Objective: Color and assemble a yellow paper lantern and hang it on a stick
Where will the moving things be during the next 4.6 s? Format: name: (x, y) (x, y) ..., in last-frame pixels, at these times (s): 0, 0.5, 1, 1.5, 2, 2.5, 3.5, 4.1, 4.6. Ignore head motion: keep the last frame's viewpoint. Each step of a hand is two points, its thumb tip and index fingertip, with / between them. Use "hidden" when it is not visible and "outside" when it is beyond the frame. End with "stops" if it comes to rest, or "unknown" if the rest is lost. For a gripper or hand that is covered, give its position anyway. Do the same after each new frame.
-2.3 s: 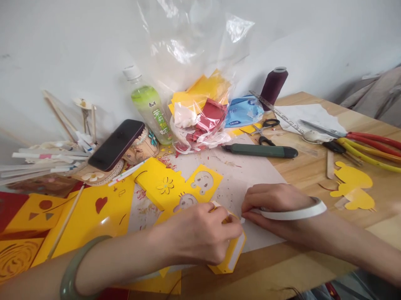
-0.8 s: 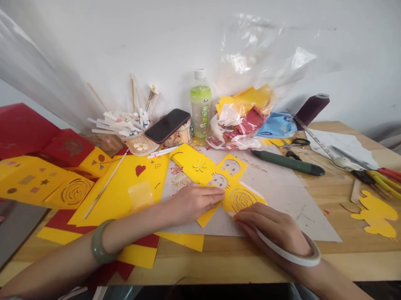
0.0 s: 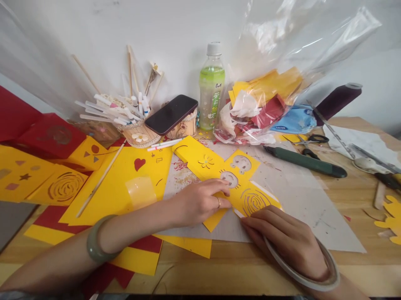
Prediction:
white double-sided tape roll: (302, 268) (305, 269) (306, 265) (316, 273) outside outside (345, 295) (338, 272) (353, 275)
left hand: (228, 204)/(231, 205) (226, 204)/(231, 207) (231, 207)/(228, 203) (233, 215)/(237, 211) (234, 214)/(239, 212) (233, 215)/(239, 211) (249, 232)/(240, 236) (246, 237)/(248, 239) (245, 238)/(238, 241)
right hand: (251, 224)/(244, 225) (254, 224)/(245, 225) (254, 222)/(245, 226) (261, 227)/(245, 224) (276, 247)/(262, 240) (274, 246)/(262, 241) (279, 244)/(268, 248) (276, 232)/(275, 244) (282, 230)/(282, 247)

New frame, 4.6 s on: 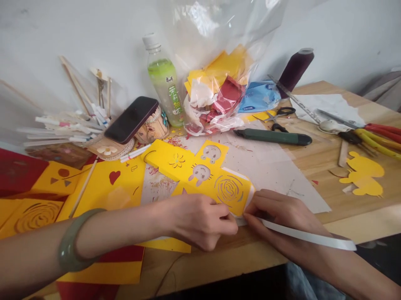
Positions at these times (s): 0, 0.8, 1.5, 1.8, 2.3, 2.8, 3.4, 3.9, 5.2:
yellow paper lantern cutout: (192, 169) (181, 182) (180, 179) (183, 177) (186, 186) (213, 165) (221, 180) (221, 181) (211, 183)
white double-sided tape roll: (308, 236) outside (337, 216) (315, 207) (311, 203) (343, 193) (310, 188) (234, 151) (230, 164)
left hand: (219, 225)/(215, 228) (215, 214)/(237, 216) (132, 185)/(143, 178) (135, 174)/(137, 162) (131, 176)/(129, 164) (166, 183)/(155, 178) (171, 203)/(178, 194) (190, 185)/(194, 184) (183, 181)/(186, 182)
right hand: (249, 209)/(252, 225) (309, 211)/(310, 218) (264, 196)/(262, 199) (252, 194)/(251, 194) (256, 189)/(256, 190) (289, 188)/(287, 178) (239, 178)/(241, 178) (202, 161)/(203, 160) (204, 168)/(204, 171)

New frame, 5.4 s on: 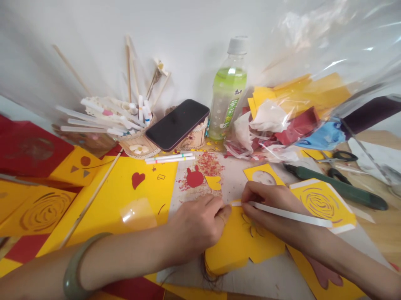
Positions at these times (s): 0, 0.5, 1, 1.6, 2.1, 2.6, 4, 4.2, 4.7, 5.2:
yellow paper lantern cutout: (263, 233) (262, 231) (267, 224) (270, 222) (271, 223) (272, 221) (270, 219) (272, 219) (268, 225) (270, 222)
white double-sided tape roll: (292, 215) (289, 211) (298, 200) (324, 205) (317, 209) (321, 209) (348, 220) (391, 217) (368, 224) (378, 280)
left hand: (221, 215)/(225, 212) (225, 214)/(230, 203) (225, 218)/(228, 213) (228, 219)/(225, 216) (229, 220)/(228, 215) (230, 222)/(234, 208) (227, 223)/(232, 211) (228, 222)/(233, 209) (230, 226)/(231, 220) (236, 240)/(240, 241)
right hand: (248, 203)/(248, 208) (249, 203)/(248, 208) (248, 198)/(251, 202) (270, 195)/(271, 200) (271, 196)/(270, 204) (270, 193)/(270, 199) (285, 188)/(278, 193) (297, 189)/(292, 191) (271, 212)/(277, 222) (278, 261)/(293, 276)

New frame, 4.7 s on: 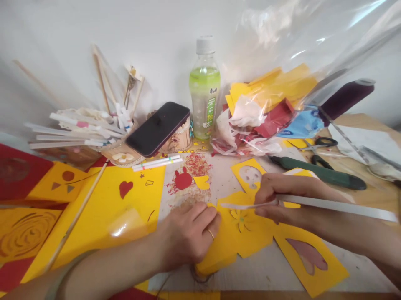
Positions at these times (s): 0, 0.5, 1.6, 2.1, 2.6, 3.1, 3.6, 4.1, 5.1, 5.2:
yellow paper lantern cutout: (253, 218) (256, 216) (257, 218) (258, 219) (258, 219) (258, 217) (258, 217) (259, 218) (259, 214) (260, 214)
white double-sided tape roll: (337, 207) (353, 259) (357, 262) (356, 263) (355, 263) (379, 291) (373, 272) (366, 276) (357, 262) (358, 264)
left hand: (217, 224)/(220, 218) (225, 237)/(229, 237) (229, 255)/(236, 251) (237, 259)/(228, 245) (237, 259)/(229, 250) (232, 260)/(234, 250) (234, 261)/(232, 249) (236, 263)/(233, 252) (261, 255)/(255, 249) (261, 254)/(255, 249)
right hand: (253, 205)/(260, 215) (264, 253)/(279, 266) (269, 245)/(281, 260) (269, 245)/(281, 260) (268, 243)/(279, 258) (269, 245)/(276, 259) (278, 237)/(285, 249) (278, 235)/(289, 252) (285, 243)/(282, 253) (285, 242)/(282, 252)

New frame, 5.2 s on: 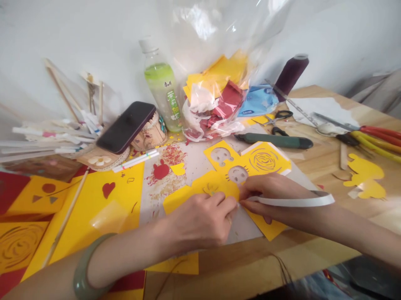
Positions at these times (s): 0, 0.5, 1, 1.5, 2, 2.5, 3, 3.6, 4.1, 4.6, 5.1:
yellow paper lantern cutout: (225, 182) (226, 181) (227, 184) (225, 185) (224, 189) (225, 203) (225, 203) (220, 189) (216, 190) stops
white double-sided tape roll: (296, 200) (309, 239) (383, 254) (313, 236) (310, 232) (334, 226) (294, 182) (242, 157) (233, 156) stops
left hand: (228, 214)/(226, 212) (230, 211)/(225, 216) (229, 214)/(229, 210) (222, 218)/(227, 209) (206, 228)/(213, 218) (190, 221)/(214, 218) (211, 184)/(216, 184) (185, 190)/(188, 194) (183, 190)/(186, 194) (180, 193)/(186, 191) (183, 190)/(184, 195)
right hand: (247, 200)/(246, 209) (247, 200)/(245, 211) (296, 213)/(278, 213) (250, 207)/(234, 186) (249, 207)/(237, 197) (251, 206)/(230, 188) (217, 177)/(205, 160) (203, 173)/(208, 179) (199, 179)/(204, 185) stops

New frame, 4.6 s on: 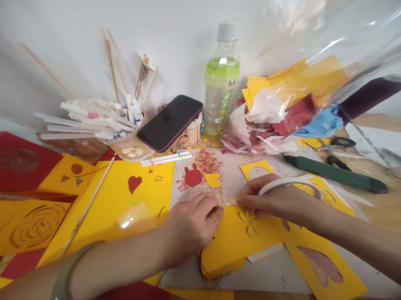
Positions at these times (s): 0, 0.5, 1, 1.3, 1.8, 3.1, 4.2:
white double-sided tape roll: (289, 183) (289, 185) (290, 185) (289, 185) (294, 196) (305, 197) (306, 192)
left hand: (219, 213)/(222, 211) (223, 211)/(219, 214) (228, 207)/(221, 209) (224, 212)/(223, 208) (222, 216)/(223, 211) (225, 217)/(228, 206) (245, 200)/(239, 199)
right hand: (239, 200)/(244, 209) (240, 199)/(246, 209) (241, 199)/(245, 209) (241, 199)/(246, 209) (242, 197)/(245, 203) (260, 192)/(258, 197) (265, 192)/(263, 199)

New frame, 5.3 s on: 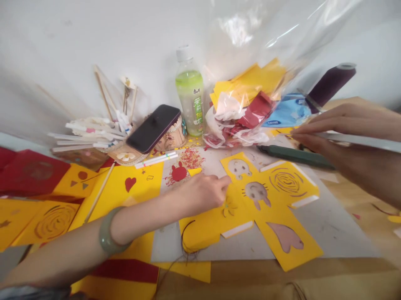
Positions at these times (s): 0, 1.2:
yellow paper lantern cutout: (242, 201) (241, 219)
white double-sided tape roll: (363, 142) (223, 178)
left hand: (218, 189)/(217, 192) (202, 242)/(210, 231)
right hand: (294, 139)/(287, 141) (192, 197)/(197, 204)

